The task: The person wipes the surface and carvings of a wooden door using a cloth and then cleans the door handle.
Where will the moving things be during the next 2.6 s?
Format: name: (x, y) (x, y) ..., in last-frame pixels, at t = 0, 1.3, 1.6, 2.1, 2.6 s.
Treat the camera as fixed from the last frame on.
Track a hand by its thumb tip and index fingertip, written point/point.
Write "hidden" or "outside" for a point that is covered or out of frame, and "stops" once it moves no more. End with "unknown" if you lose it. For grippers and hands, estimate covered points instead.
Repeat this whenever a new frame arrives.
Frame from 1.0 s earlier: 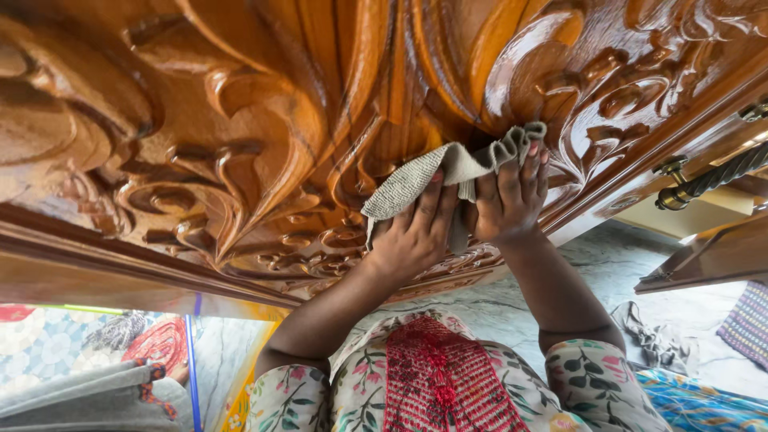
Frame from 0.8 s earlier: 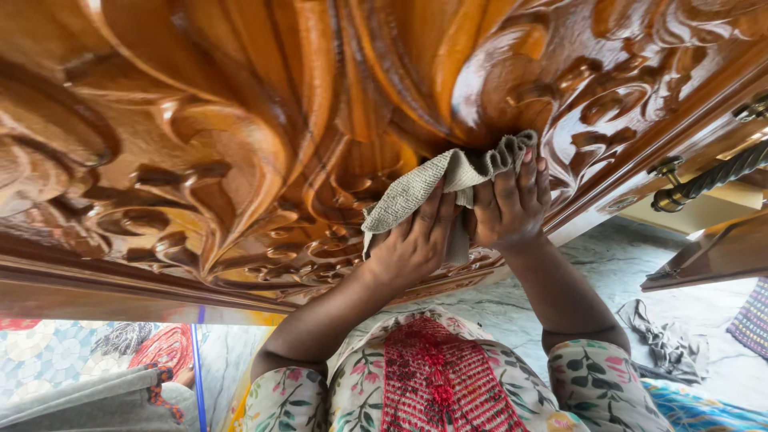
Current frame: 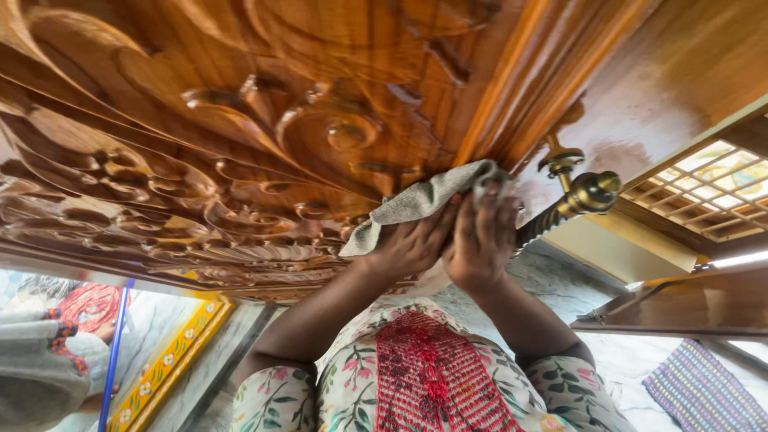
grey cleaning cloth: (420, 200) (506, 187) (478, 230) (501, 209) (467, 226)
left hand: (440, 230)/(454, 204) (479, 238)/(483, 214) (450, 260)/(457, 246) (466, 255)/(474, 232) (466, 259)/(468, 238)
right hand: (458, 223)/(472, 190) (510, 181)/(544, 153) (476, 223)/(499, 201) (493, 203)/(536, 183) (469, 218)/(480, 194)

